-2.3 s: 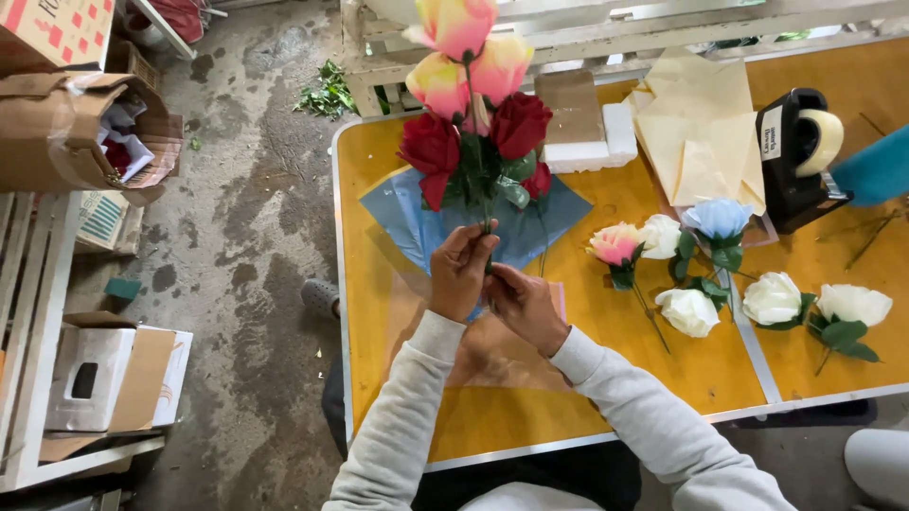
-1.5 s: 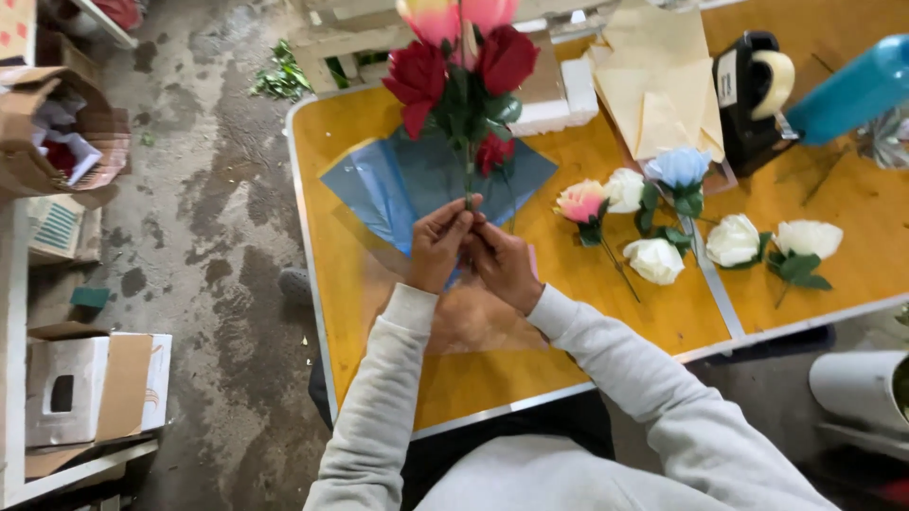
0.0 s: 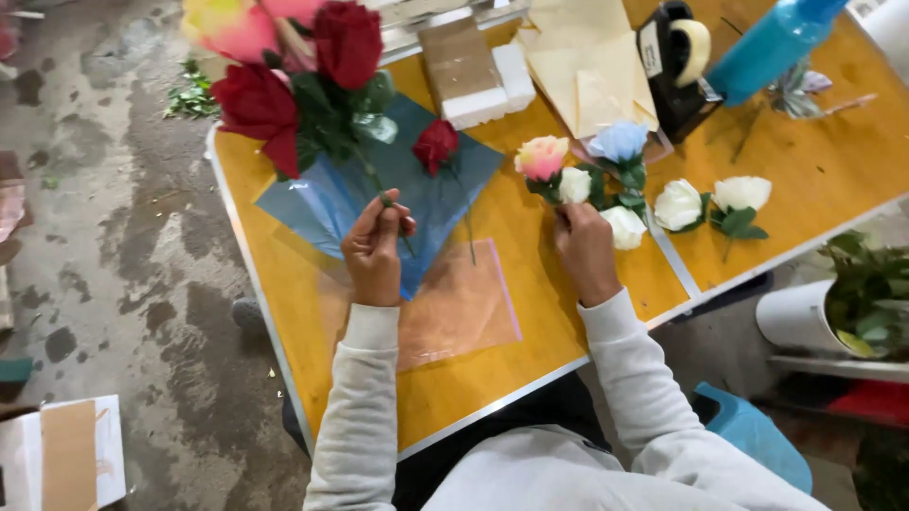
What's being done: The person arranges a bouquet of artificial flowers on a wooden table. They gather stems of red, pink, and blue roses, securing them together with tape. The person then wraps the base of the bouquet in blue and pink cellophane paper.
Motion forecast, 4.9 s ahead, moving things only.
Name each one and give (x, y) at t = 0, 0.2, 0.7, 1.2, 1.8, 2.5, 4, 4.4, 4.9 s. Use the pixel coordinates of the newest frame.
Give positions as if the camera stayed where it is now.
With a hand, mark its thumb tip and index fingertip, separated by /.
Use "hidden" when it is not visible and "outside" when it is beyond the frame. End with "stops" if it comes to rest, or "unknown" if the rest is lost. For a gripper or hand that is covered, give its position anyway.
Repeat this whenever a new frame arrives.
bouquet of red and pink roses: (301, 82) (301, 81) (345, 80) (355, 77) (330, 74) (343, 77) (339, 81) (333, 72) (350, 75)
light blue rose: (619, 143) (619, 143) (621, 143) (625, 134) (647, 74) (423, 170) (397, 192) (414, 166) (407, 151)
left hand: (392, 210)/(394, 192) (395, 211)/(397, 193) (425, 217)/(427, 202) (425, 218)/(429, 205) (416, 219)/(418, 203) (403, 213)/(409, 204) (396, 218)/(401, 203) (400, 218)/(404, 204) (409, 219)/(406, 199)
right hand: (558, 217)/(559, 214) (572, 209)/(575, 212) (616, 169)/(639, 159) (656, 155)/(654, 156) (622, 130)/(640, 109) (416, 220)/(412, 238) (408, 226)/(411, 238) (416, 213)/(417, 228) (412, 202)/(415, 217)

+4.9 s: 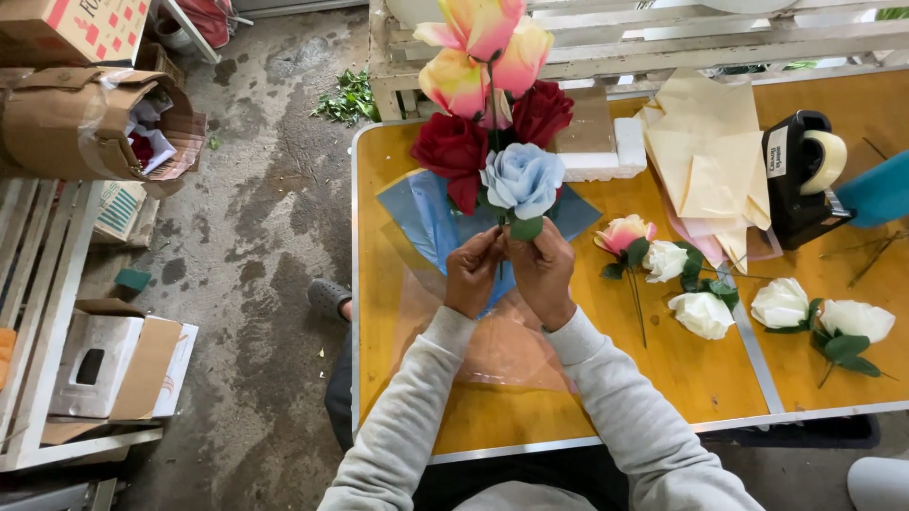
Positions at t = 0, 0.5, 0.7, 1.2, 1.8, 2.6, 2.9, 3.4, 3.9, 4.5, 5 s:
bouquet of red and pink roses: (491, 111) (494, 113) (493, 113) (493, 112) (493, 116) (490, 130) (490, 130) (481, 123) (483, 112) (482, 120) (495, 117)
light blue rose: (523, 182) (521, 200) (518, 200) (520, 197) (547, 214) (501, 223) (478, 238) (540, 199) (516, 174) (538, 168) (539, 179)
right hand: (512, 227)/(510, 241) (513, 232)/(507, 240) (514, 231)/(508, 236) (516, 232)/(508, 239) (518, 234)/(508, 244) (503, 240)/(501, 244) (506, 253)/(502, 260) (516, 238)/(510, 246) (504, 234)/(502, 238) (511, 230)/(507, 226) (508, 233)/(507, 227)

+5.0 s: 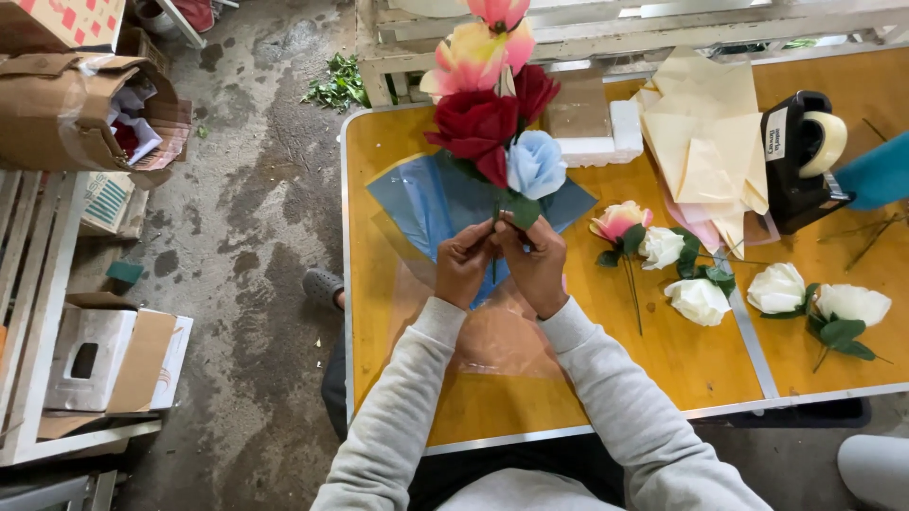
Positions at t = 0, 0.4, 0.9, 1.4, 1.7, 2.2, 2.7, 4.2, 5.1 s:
bouquet of red and pink roses: (489, 102) (469, 96) (466, 93) (482, 96) (482, 96) (487, 103) (459, 92) (521, 96) (447, 90)
light blue rose: (534, 166) (576, 153) (528, 169) (497, 171) (498, 174) (507, 185) (578, 195) (507, 181) (539, 176)
left hand: (496, 236)/(496, 219) (494, 228)/(485, 216) (489, 227)/(473, 220) (494, 231)/(481, 223) (493, 231)/(482, 223) (491, 231)/(479, 226) (491, 224)/(475, 219) (492, 241)/(491, 235) (466, 222)/(469, 207)
right hand: (502, 223)/(502, 216) (531, 217)/(530, 211) (505, 225)/(506, 222) (492, 227)/(488, 235) (491, 227)/(490, 238) (491, 231)/(491, 231) (519, 231)/(512, 231) (501, 231)/(500, 229) (507, 230)/(507, 223)

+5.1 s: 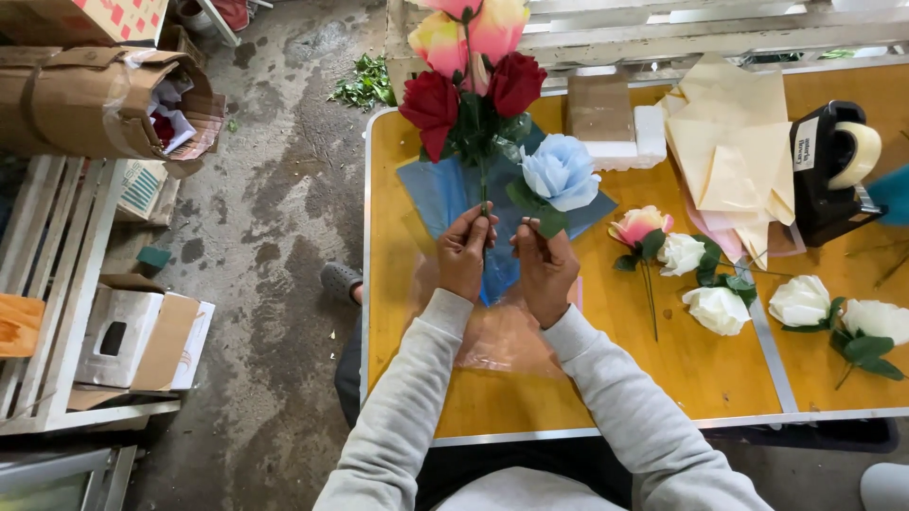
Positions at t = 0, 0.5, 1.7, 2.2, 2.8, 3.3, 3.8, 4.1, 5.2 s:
bouquet of red and pink roses: (472, 88) (481, 94) (519, 98) (514, 98) (520, 91) (503, 33) (495, 44) (502, 47) (563, 48)
light blue rose: (560, 175) (508, 167) (537, 166) (644, 187) (611, 175) (624, 184) (575, 169) (569, 172) (553, 133)
left hand: (484, 218)/(488, 204) (497, 224)/(498, 210) (515, 239)/(515, 221) (497, 224)/(490, 210) (501, 224)/(492, 216) (493, 166)/(503, 155) (493, 170)/(504, 163) (495, 170)/(506, 163) (541, 188)/(552, 180)
right hand: (526, 227)/(525, 220) (508, 228)/(505, 230) (525, 222)/(523, 226) (563, 216)/(558, 214) (545, 221)/(542, 215) (555, 222)/(555, 212) (541, 223)/(539, 212) (535, 222)/(532, 213) (554, 200)/(551, 196)

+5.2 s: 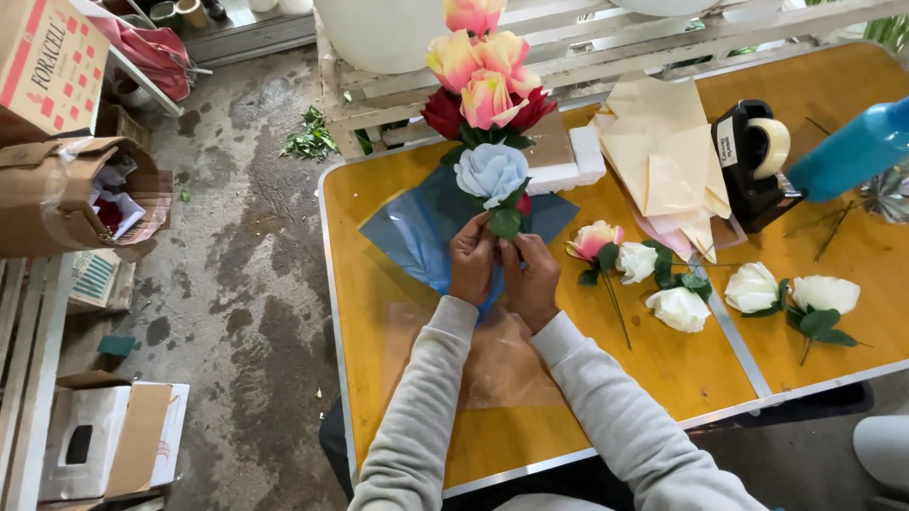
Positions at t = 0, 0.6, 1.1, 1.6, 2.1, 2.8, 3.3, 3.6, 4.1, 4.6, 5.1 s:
bouquet of red and pink roses: (487, 94) (489, 106) (503, 105) (500, 111) (488, 115) (489, 107) (488, 106) (492, 103) (493, 101) (486, 103) (480, 107)
light blue rose: (491, 175) (503, 182) (516, 167) (508, 178) (507, 181) (498, 176) (494, 175) (503, 176) (514, 165) (504, 167) (498, 169)
left hand: (492, 224)/(501, 215) (495, 231)/(503, 226) (501, 227)/(504, 215) (499, 230)/(501, 218) (501, 230)/(507, 225) (499, 228)/(502, 216) (504, 225)/(506, 212) (499, 227)/(500, 216) (514, 224)/(511, 208) (507, 221)/(504, 206) (502, 221)/(503, 206)

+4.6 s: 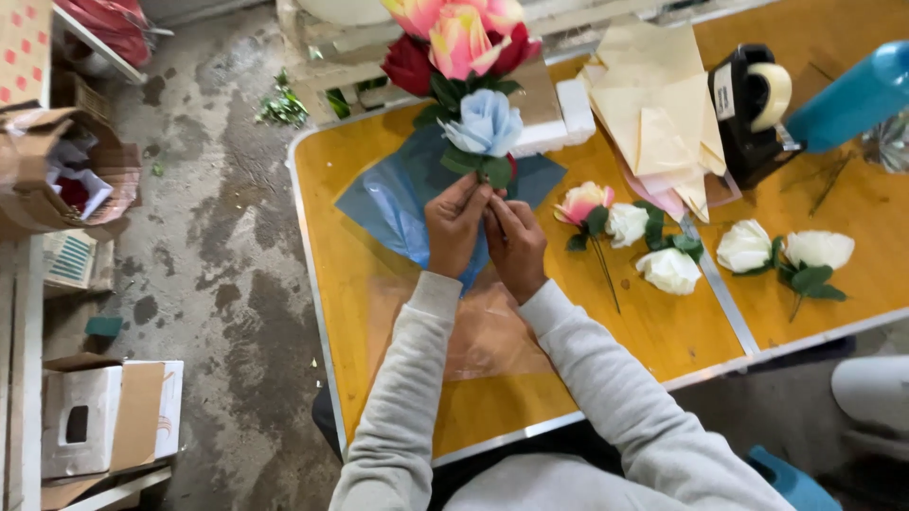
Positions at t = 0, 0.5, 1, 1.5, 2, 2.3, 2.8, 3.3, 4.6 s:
bouquet of red and pink roses: (460, 51) (453, 56) (448, 48) (446, 42) (415, 26) (394, 36) outside outside (374, 5)
light blue rose: (483, 125) (476, 127) (470, 126) (471, 116) (446, 92) (408, 100) (424, 75) (440, 91) (398, 72)
left hand: (488, 185)/(485, 168) (483, 185)/(483, 168) (481, 184)/(482, 169) (476, 183)/(479, 170) (450, 172)/(453, 156) (429, 180)/(435, 164) (416, 166)/(420, 150) (418, 173)/(420, 141) (421, 172)/(431, 151)
right hand: (486, 208)/(488, 190) (485, 211)/(486, 193) (480, 213)/(482, 197) (484, 212)/(483, 197) (482, 223)/(481, 204) (465, 164)/(454, 165) (413, 163)/(416, 153) (427, 155)/(431, 160) (430, 174)/(428, 162)

